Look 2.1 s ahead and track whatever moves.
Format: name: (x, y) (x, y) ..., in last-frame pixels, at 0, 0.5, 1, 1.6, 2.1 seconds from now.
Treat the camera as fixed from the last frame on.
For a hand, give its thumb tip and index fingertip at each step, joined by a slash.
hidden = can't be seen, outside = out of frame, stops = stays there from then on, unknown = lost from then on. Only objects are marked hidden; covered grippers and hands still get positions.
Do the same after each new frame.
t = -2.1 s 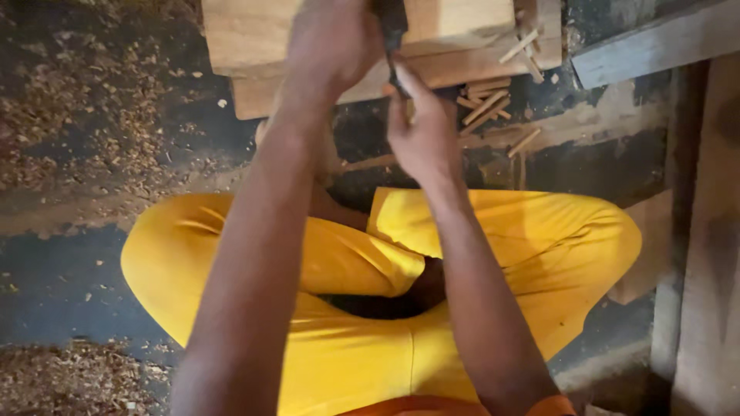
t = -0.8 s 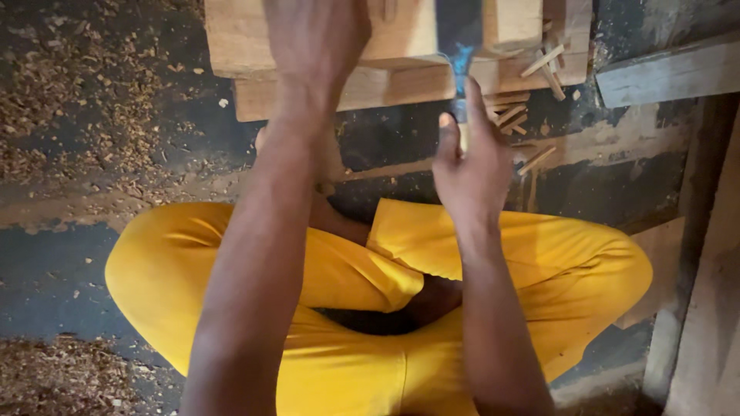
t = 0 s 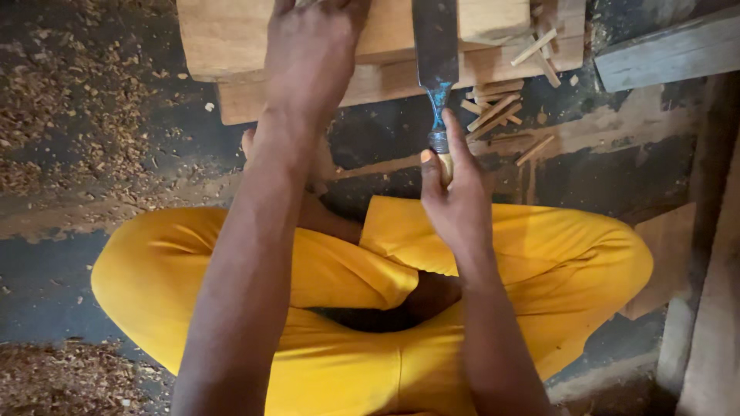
wide chisel with blue neck and wooden handle: (437, 95) (436, 94) (424, 119) stops
left hand: (341, 25)/(357, 1) (352, 20)/(356, 6) (356, 12)/(355, 3) (353, 28)/(357, 21) (360, 29)/(363, 24)
right hand: (430, 158)/(450, 110) (427, 158)/(449, 104) (415, 179)/(434, 130) (423, 176)/(438, 124) (425, 174)/(441, 124)

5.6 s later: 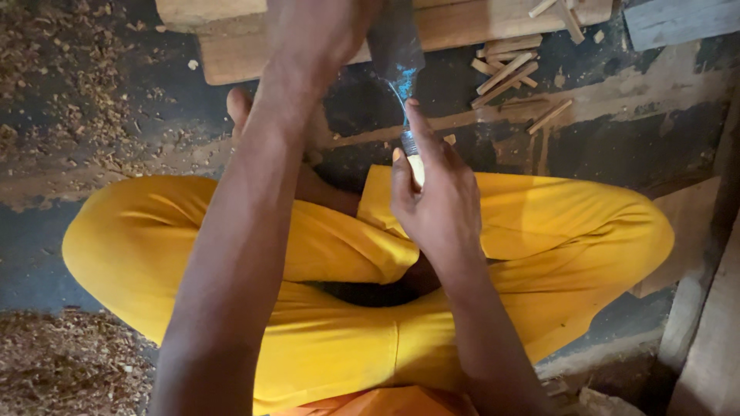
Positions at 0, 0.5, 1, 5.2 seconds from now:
wide chisel with blue neck and wooden handle: (404, 84) (380, 14) hidden (398, 71)
right hand: (399, 158)/(414, 96) (389, 148)/(396, 110) (374, 51)/(372, 3) (396, 143)/(408, 88)

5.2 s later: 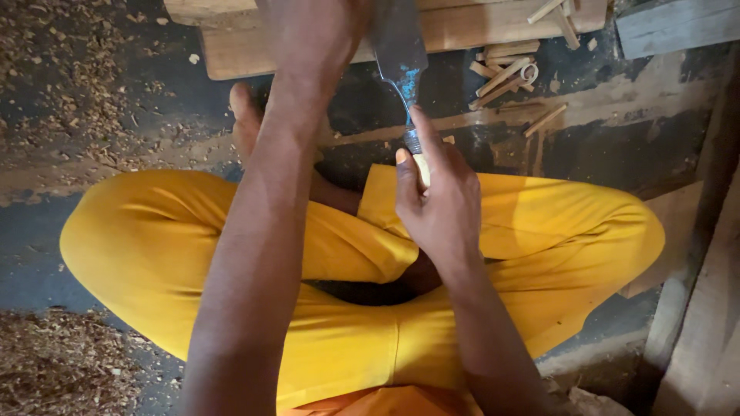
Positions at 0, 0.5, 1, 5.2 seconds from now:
right hand: (403, 159)/(417, 105) (402, 158)/(416, 103) (398, 153)/(408, 103) (390, 165)/(401, 121)

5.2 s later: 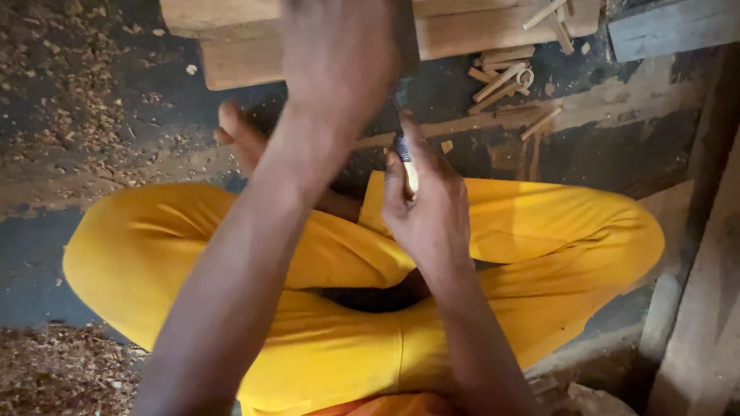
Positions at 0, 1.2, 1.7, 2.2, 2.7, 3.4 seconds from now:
wide chisel with blue neck and wooden handle: (404, 92) (441, 105) (411, 106) (403, 87) (406, 60) (410, 17)
right hand: (394, 162)/(404, 118) (431, 166)/(449, 122) (404, 171)/(419, 123) (392, 153)/(401, 109) (382, 141)/(394, 127) (410, 90)/(426, 31)

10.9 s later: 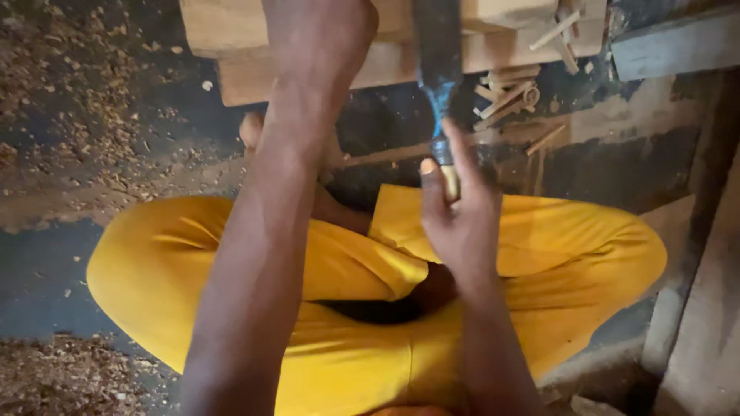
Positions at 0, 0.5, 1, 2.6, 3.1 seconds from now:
wide chisel with blue neck and wooden handle: (439, 97) (411, 104) (406, 90) (425, 45) (408, 23)
right hand: (428, 165)/(444, 119) (406, 174)/(420, 128) (402, 162)/(414, 108) (418, 118)/(432, 66) (405, 96)/(414, 39)

